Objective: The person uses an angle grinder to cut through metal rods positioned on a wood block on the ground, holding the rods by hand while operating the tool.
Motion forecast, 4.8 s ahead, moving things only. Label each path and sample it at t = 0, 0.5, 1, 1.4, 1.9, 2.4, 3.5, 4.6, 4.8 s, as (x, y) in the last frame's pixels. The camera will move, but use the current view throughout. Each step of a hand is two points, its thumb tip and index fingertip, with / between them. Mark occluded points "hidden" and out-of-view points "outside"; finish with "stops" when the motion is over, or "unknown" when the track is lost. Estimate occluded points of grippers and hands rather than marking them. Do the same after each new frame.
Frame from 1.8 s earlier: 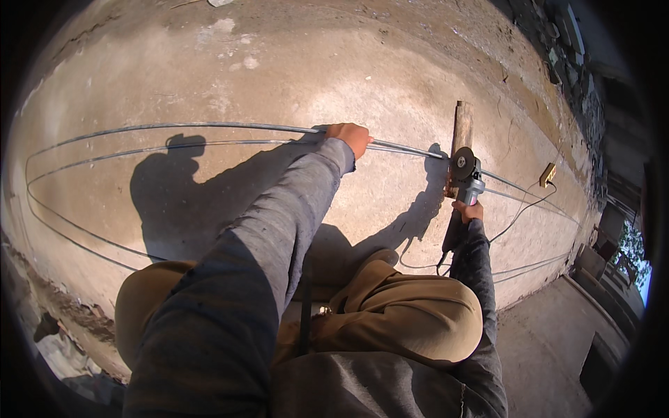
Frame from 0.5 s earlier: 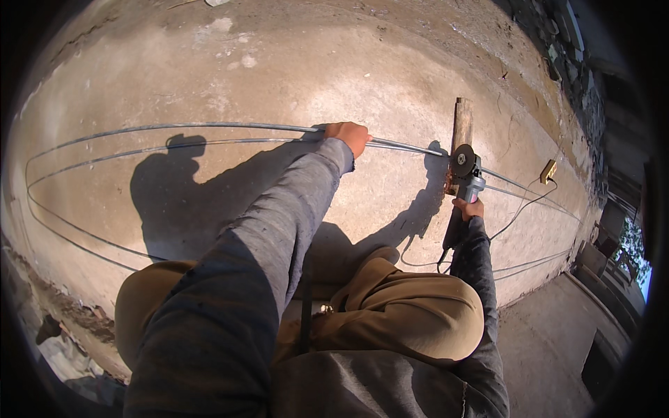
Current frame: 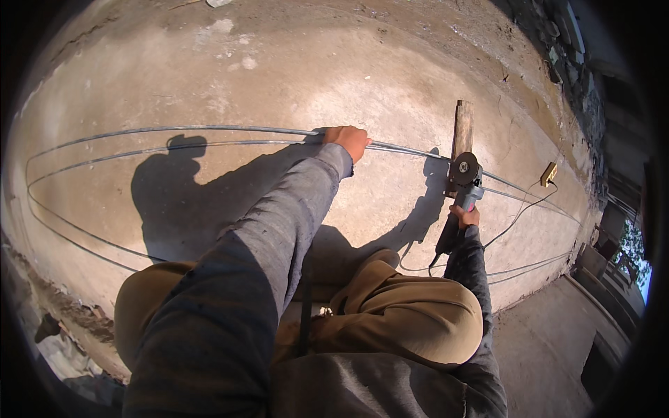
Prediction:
grey angle grinder: (466, 192) (460, 206) (457, 203) (458, 210) (435, 205) (406, 191) (333, 68) (312, 64) (325, 69)
black power cord: (510, 226) (510, 226) (510, 226) (510, 226) (510, 226) (510, 226) (510, 226) (482, 264) (516, 241)
long bent metal rod: (308, 132) (301, 106) stops
left hand: (367, 140)/(356, 144) (384, 183)/(389, 177) (404, 246)/(405, 238) (406, 246)/(407, 238) (408, 246)/(396, 229) (395, 226)/(381, 196) (315, 104)/(311, 85) (296, 101)/(290, 84) (318, 87)/(307, 68)
right hand: (453, 207)/(457, 203) (452, 213)/(448, 204) (459, 205)/(448, 192) (464, 211)/(452, 196) (434, 205)/(424, 196) (397, 197)/(390, 187) (421, 275)/(424, 284) (429, 236)/(430, 237) (462, 195)/(465, 190)

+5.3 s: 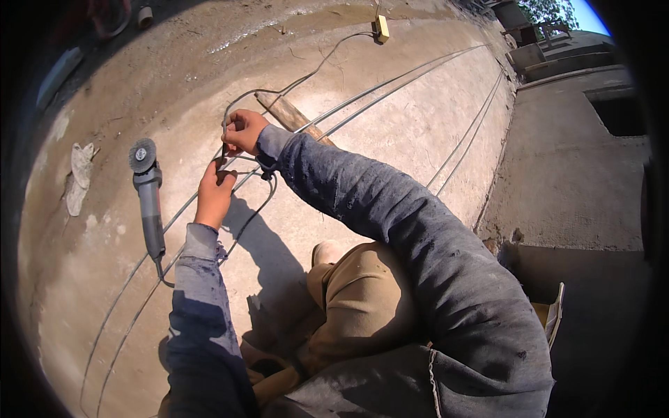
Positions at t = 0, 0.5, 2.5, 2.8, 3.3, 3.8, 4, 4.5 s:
black power cord: (225, 141) (204, 165) (224, 168) stops
straight metal rod: (385, 83) (391, 75) (451, 98) (464, 135) (453, 119) (460, 133) (454, 131) (449, 127)
left hand: (230, 175)/(223, 164) (198, 177)/(195, 173) (211, 194)/(204, 182) (216, 200)/(209, 184) (218, 208)/(212, 193) (209, 222)/(207, 212) (213, 217)/(213, 206) (200, 195)/(202, 186)
right hand: (224, 134)/(225, 129) (314, 113)/(320, 111) (453, 143)/(451, 145) (437, 186)/(432, 192) (411, 186)/(412, 188) (432, 193)/(421, 198) (415, 181)/(411, 187) (400, 187)/(398, 180)

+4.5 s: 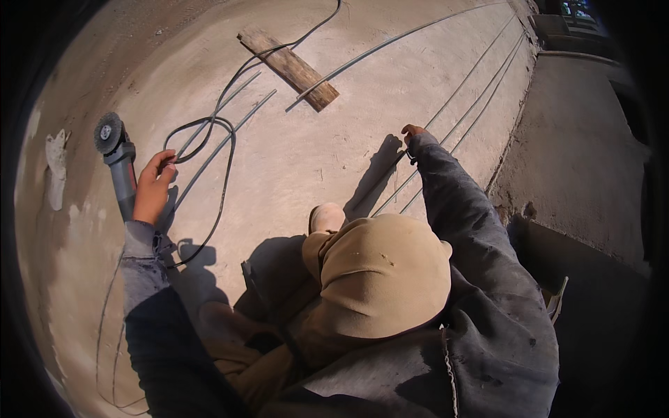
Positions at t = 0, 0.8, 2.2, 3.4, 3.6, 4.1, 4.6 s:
left hand: (171, 166)/(174, 154) (113, 201)/(115, 194) (414, 371)/(402, 361) (217, 388)/(194, 356) outside unknown
right hand: (407, 140)/(404, 132) (216, 249)/(213, 246) (439, 161)/(433, 158) (527, 260)/(519, 244) (493, 260)/(487, 251) (574, 155)/(568, 141) (563, 134)/(560, 133)

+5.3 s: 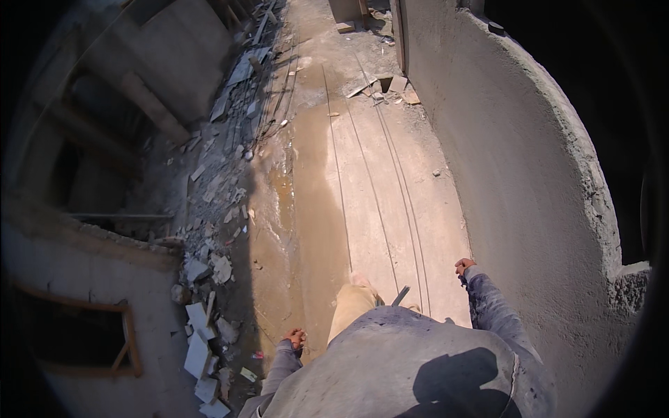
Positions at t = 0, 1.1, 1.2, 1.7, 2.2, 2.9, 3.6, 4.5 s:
left hand: (303, 331)/(302, 329) (272, 138)/(276, 138) (276, 139)/(279, 139) (274, 89)/(276, 90) (300, 43)/(301, 42) (338, 21)/(342, 23) (350, 19)/(352, 21) (361, 36)/(362, 39)
right hand: (457, 270)/(456, 267) (377, 107)/(377, 108) (380, 80)/(380, 80) (375, 73)/(376, 74) (362, 59)/(362, 60) (347, 17)/(349, 18) (325, 20)/(326, 23) (338, 52)/(338, 54)

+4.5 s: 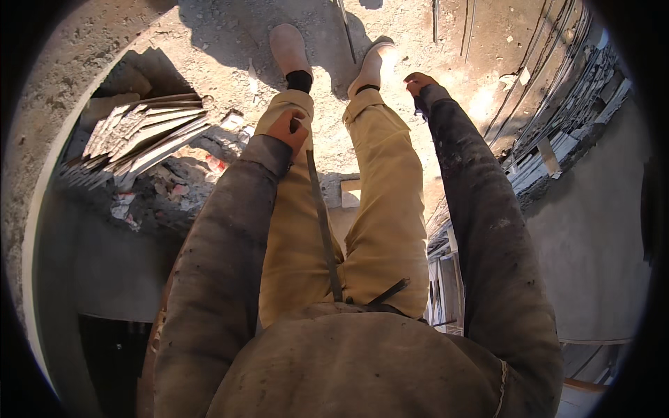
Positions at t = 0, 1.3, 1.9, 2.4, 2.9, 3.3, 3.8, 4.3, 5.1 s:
pair of long metal rods: (346, 26) (353, 64) hidden hidden (358, 59) (352, 46) (356, 57) stops
left hand: (303, 129)/(302, 118) (351, 63)/(355, 62) (353, 48)/(355, 48) (355, 47)/(356, 48) (352, 49)/(353, 52) stops
right hand: (405, 83)/(401, 80) (354, 49)/(355, 45) (360, 53)/(361, 49) (360, 55)/(360, 54) (358, 61)/(356, 59) (358, 58)/(356, 57) (356, 76)/(352, 73) stops

